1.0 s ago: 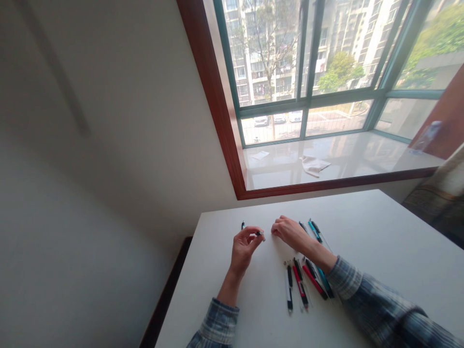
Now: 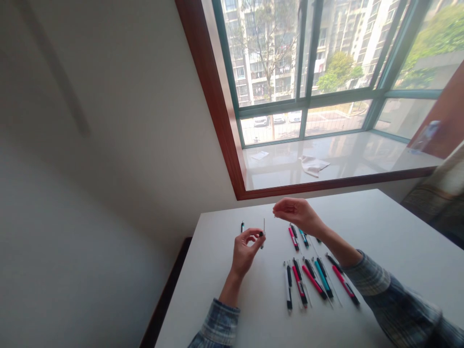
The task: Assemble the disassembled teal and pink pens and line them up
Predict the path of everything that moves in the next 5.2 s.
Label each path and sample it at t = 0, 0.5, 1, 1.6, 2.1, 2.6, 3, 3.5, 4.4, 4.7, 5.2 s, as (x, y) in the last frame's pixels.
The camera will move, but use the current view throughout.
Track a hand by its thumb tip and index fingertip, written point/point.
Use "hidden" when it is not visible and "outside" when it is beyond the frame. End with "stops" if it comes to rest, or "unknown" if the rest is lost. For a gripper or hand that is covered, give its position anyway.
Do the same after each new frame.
black grip section of white pen: (261, 234) (262, 235) (263, 233) (263, 233) (264, 234) (263, 234) (264, 232) (278, 209) (280, 213) (274, 218) (268, 229)
right hand: (276, 215)/(274, 212) (275, 218)/(272, 212) (270, 227)/(265, 220) (268, 229)/(265, 225) (267, 230)/(264, 226) (264, 239)/(262, 230) (264, 237)/(263, 235) (278, 207)/(273, 205) (272, 220)/(273, 219) (270, 226)/(269, 220) (272, 224)/(269, 223)

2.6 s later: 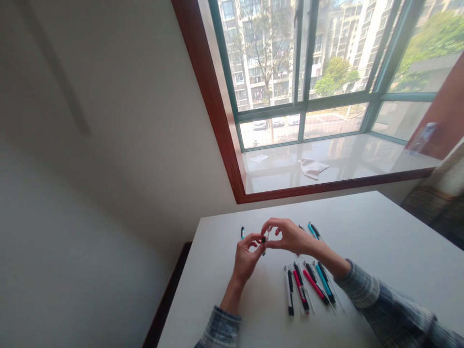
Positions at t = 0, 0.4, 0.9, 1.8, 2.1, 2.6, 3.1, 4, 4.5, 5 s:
black grip section of white pen: (263, 240) (264, 238) (278, 215) (279, 219) (274, 224) (268, 235) stops
right hand: (264, 245)/(262, 236) (264, 243)/(263, 241) (277, 213)/(272, 210) (272, 226)/(273, 225) (269, 232)/(269, 225) (271, 230)/(269, 229) (271, 232)/(273, 232) (272, 233)/(274, 233) stops

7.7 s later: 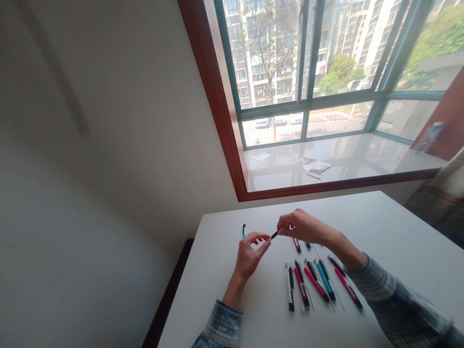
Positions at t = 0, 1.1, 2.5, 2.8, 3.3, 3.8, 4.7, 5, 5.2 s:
white pen barrel: (262, 245) (262, 243) (263, 243) (261, 243) (260, 241) (260, 236) (258, 236) stops
black grip section of white pen: (275, 234) (274, 232) (273, 231) (273, 234) (273, 235) (270, 233) (268, 235) (267, 239) (266, 243)
left hand: (270, 241)/(271, 238) (270, 239)/(271, 237) (269, 238)/(272, 238) (269, 239)/(269, 237) (269, 239)/(270, 237) (267, 236)/(267, 235) (261, 237)/(262, 233) (246, 231)/(246, 224) (236, 231)/(238, 226)
right hand: (280, 233)/(280, 233) (277, 228)/(282, 230) (277, 230)/(276, 229) (277, 231)/(284, 233) (275, 229)/(291, 239) (274, 233)/(273, 232) (278, 236)/(274, 237) (275, 242)/(271, 240) (270, 247)/(267, 242)

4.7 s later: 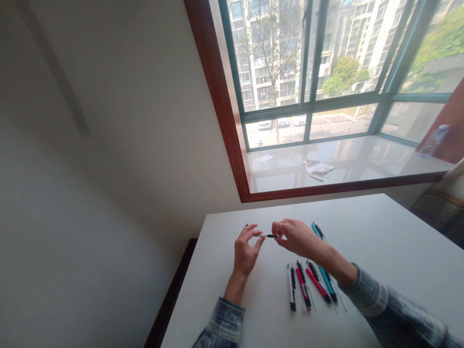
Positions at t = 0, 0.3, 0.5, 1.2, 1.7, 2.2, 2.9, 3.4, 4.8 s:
white pen barrel: (261, 236) (260, 233) (259, 234) (250, 238) (251, 239) (252, 238) (255, 228) stops
black grip section of white pen: (270, 236) (269, 239) (268, 243) (252, 248) (252, 249) (253, 247) (254, 244) stops
left hand: (263, 237)/(265, 234) (250, 232)/(250, 225) (240, 231)/(242, 226) (242, 238)/(244, 232) (246, 239)/(246, 234) (247, 238)/(248, 232) (265, 237)/(269, 230) (300, 237)/(294, 221) (285, 222)/(286, 218)
right hand: (279, 237)/(275, 237) (277, 242)/(273, 241) (272, 247)/(269, 242) (256, 253)/(253, 240) (253, 253)/(252, 240) (253, 253)/(249, 243) (309, 226)/(301, 217) (303, 223)/(296, 214) (302, 233)/(294, 220)

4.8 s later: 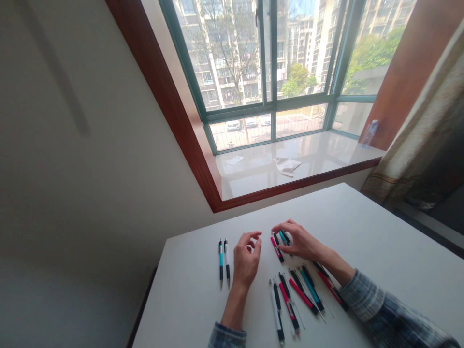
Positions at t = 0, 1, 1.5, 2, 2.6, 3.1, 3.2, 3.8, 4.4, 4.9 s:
black grip section of pink pen: (277, 239) (260, 237) (260, 238) (263, 239) stops
left hand: (261, 238)/(263, 232) (263, 239)/(263, 237) (262, 241)/(262, 238) (264, 242)/(266, 238) stops
right hand: (282, 246)/(272, 233) (277, 232)/(267, 229) (276, 233)/(272, 235) (273, 235)/(271, 235) (273, 237)/(271, 236) (273, 237)/(271, 237) (274, 237)/(270, 237) (275, 241)/(272, 238) (273, 242)/(273, 243) (273, 241)/(276, 247)

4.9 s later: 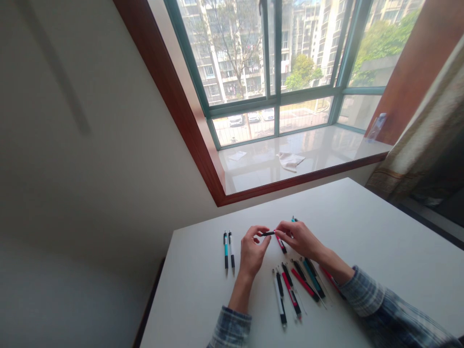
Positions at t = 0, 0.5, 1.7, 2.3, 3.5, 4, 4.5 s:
pink pen barrel: (282, 246) (280, 241) (272, 237) (269, 238) (266, 230) (274, 232) (272, 232)
right hand: (276, 232)/(278, 238) (275, 241)/(273, 241) (281, 250)/(267, 220) (277, 249)/(269, 216) (283, 224)/(281, 226) (280, 229)/(278, 230) (284, 225)/(279, 225)

